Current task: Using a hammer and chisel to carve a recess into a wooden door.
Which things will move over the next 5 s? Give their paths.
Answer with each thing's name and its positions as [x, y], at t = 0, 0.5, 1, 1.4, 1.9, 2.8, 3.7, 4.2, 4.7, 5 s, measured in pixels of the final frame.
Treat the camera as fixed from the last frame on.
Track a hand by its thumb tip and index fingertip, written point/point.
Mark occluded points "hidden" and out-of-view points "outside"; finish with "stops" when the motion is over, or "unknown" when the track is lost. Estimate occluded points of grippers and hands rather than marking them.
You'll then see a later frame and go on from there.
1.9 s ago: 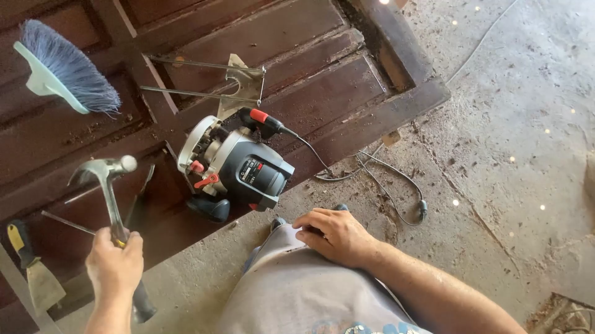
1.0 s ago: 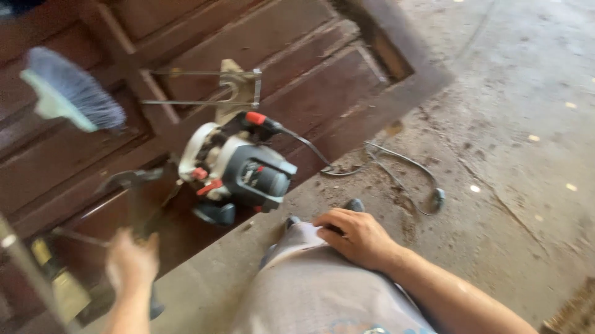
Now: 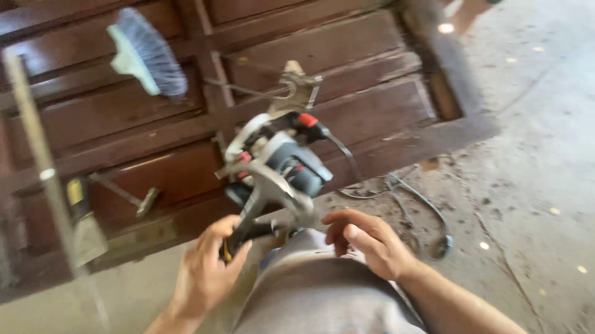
steel claw hammer with black and yellow grip: [238, 234] [336, 220] [432, 191] [440, 183] [451, 177] [393, 193] [396, 195] [394, 195] [394, 197] [403, 177]
black-handled chisel: [265, 228] [373, 214] [472, 181] [486, 172] [486, 170] [442, 130] [434, 121] [435, 124] [438, 124] [442, 122]
left hand: [246, 243]/[236, 227] [341, 233]/[331, 215] [444, 204]/[438, 200] [459, 192]/[448, 189] [469, 186]/[453, 183] [409, 207]/[404, 209] [415, 211]/[406, 213] [409, 202]/[400, 206] [410, 205]/[401, 209] [414, 184]/[416, 192]
right hand: [347, 227]/[324, 224] [435, 203]/[419, 208] [511, 156]/[503, 162] [516, 155]/[511, 158] [502, 168]/[464, 166] [440, 133]/[436, 122] [434, 129]/[431, 114] [436, 132]/[431, 117] [439, 131]/[435, 118] [442, 127]/[438, 115]

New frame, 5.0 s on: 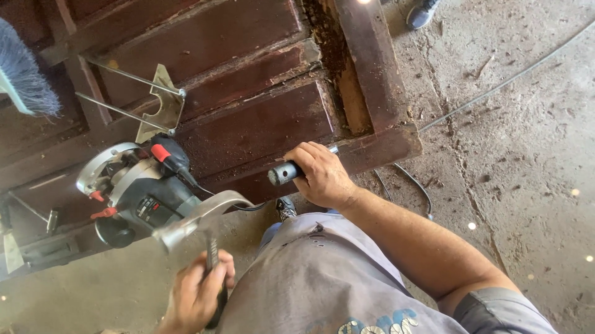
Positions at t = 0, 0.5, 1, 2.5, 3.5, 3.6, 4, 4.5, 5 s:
steel claw hammer with black and yellow grip: [212, 252] [199, 255] [210, 252] [208, 264] [215, 263] [215, 262] [220, 260] [223, 258] [225, 259]
black-handled chisel: [299, 167] [300, 166] [299, 167] [298, 184] [305, 179] [306, 179] [306, 180] [310, 181] [314, 180]
left hand: [221, 263]/[229, 267] [228, 266]/[224, 268] [229, 262]/[225, 261] [231, 271]/[229, 271] [236, 274]/[233, 272] [236, 273]/[233, 273] [240, 271]/[236, 271] stops
right hand: [298, 173]/[288, 161] [300, 172]/[289, 163] [300, 175]/[290, 162] [292, 185]/[285, 179] [307, 187]/[293, 174] [305, 186]/[294, 174] [304, 186]/[295, 176] [309, 182]/[299, 179] [315, 182]/[303, 177]

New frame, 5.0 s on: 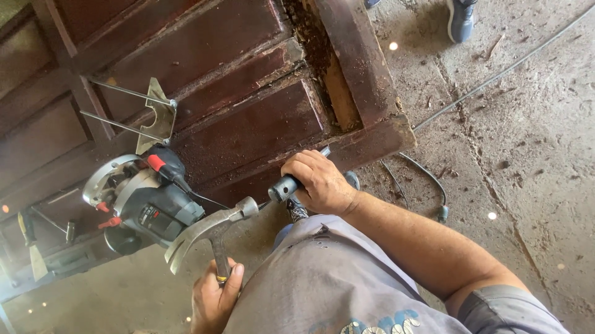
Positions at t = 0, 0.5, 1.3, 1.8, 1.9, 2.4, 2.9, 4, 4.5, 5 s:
steel claw hammer with black and yellow grip: [220, 260] [226, 262] [221, 270] [232, 269] [228, 268] [209, 255] [238, 273] [325, 329] [328, 325] [327, 316]
black-handled chisel: [297, 178] [298, 178] [299, 206] [335, 199] [369, 166] [389, 175] [308, 207] [342, 201] [345, 198] [343, 191]
left hand: [238, 269]/[235, 271] [241, 264]/[238, 263] [236, 274]/[234, 275] [243, 274]/[240, 278] [240, 275]/[236, 278] [218, 263]/[215, 262] [248, 277]/[247, 281] [339, 329]/outside [342, 323]/[341, 329] [340, 309]/[336, 312]
right hand: [299, 180]/[285, 176] [300, 184]/[287, 176] [297, 211]/[280, 202] [326, 202]/[319, 190] [354, 171]/[349, 155] [377, 178]/[375, 169] [298, 230]/[300, 231] [336, 240]/[329, 225] [341, 236]/[338, 226] [336, 228]/[333, 217]

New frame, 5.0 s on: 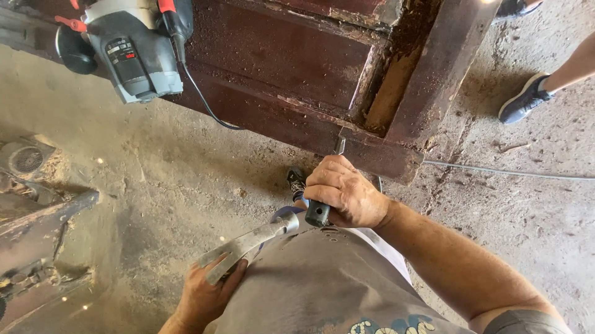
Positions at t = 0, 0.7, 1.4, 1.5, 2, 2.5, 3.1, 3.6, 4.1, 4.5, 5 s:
steel claw hammer with black and yellow grip: [231, 263] [234, 257] [236, 257] [236, 257] [253, 255] [246, 259] [240, 264] [242, 265] [241, 281] [245, 273] [252, 261]
left hand: [245, 264]/[240, 264] [245, 261]/[241, 258] [248, 260]/[243, 263] [238, 266]/[252, 253] [252, 253]/[245, 249] [248, 254]/[243, 252] [244, 261]/[242, 259] [247, 268]/[245, 259] [242, 261]/[241, 265] [248, 254]/[242, 252] [253, 253]/[244, 252]
right hand: [298, 209]/[302, 198] [314, 207]/[307, 200] [316, 201]/[309, 196] [316, 200]/[309, 195] [310, 191]/[307, 187] [308, 200]/[308, 195] [314, 203]/[309, 196] [314, 201]/[310, 194] [315, 195]/[311, 191] [315, 198]/[314, 190] [307, 208]/[307, 203]

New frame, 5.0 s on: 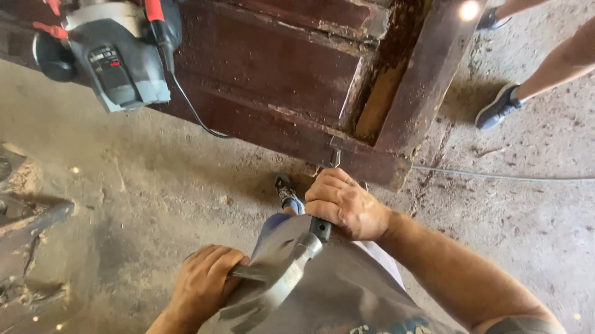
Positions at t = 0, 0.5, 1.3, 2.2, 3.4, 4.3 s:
black-handled chisel: [326, 198] [331, 194] [333, 194] [333, 203] [338, 199] [338, 199]
right hand: [303, 218]/[302, 213] [311, 214]/[309, 208] [315, 212]/[312, 207] [309, 228]/[312, 222] [315, 217]/[321, 219] [314, 219]/[320, 218]

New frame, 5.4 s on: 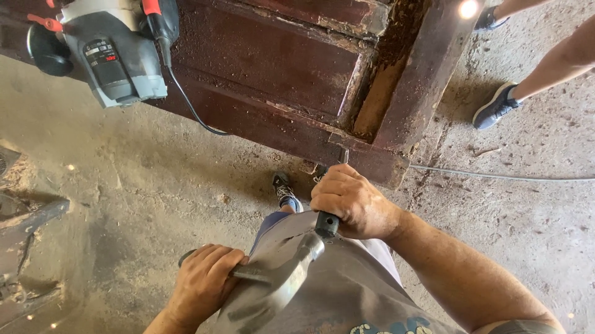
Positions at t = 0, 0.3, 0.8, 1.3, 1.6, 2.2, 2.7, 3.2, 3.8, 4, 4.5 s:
steel claw hammer with black and yellow grip: [247, 273] [248, 273] [258, 259] [247, 274] [247, 272] [253, 268] [253, 288] [268, 269] [231, 261] [211, 246] [155, 229]
black-handled chisel: [334, 196] [334, 195] [339, 191] [340, 200] [341, 197] [346, 195] [347, 195] [348, 194] [362, 198] [379, 204] [214, 227]
left hand: [247, 263]/[239, 260] [244, 259]/[242, 256] [246, 254]/[245, 246] [252, 266]/[242, 259] [254, 265]/[243, 258] [256, 264]/[247, 256] [257, 266]/[250, 261] [249, 255]/[252, 257] [233, 253]/[237, 252] [209, 261]/[222, 236] [143, 236]/[174, 218]
right hand: [306, 215]/[316, 213] [313, 205]/[315, 210] [313, 208]/[319, 209] [310, 228]/[320, 216] [313, 220]/[321, 214] [318, 224]/[324, 213] [322, 211]/[328, 215] [324, 218]/[328, 212] [345, 198]/[353, 181] [355, 204]/[371, 182] [201, 236]/[204, 220]

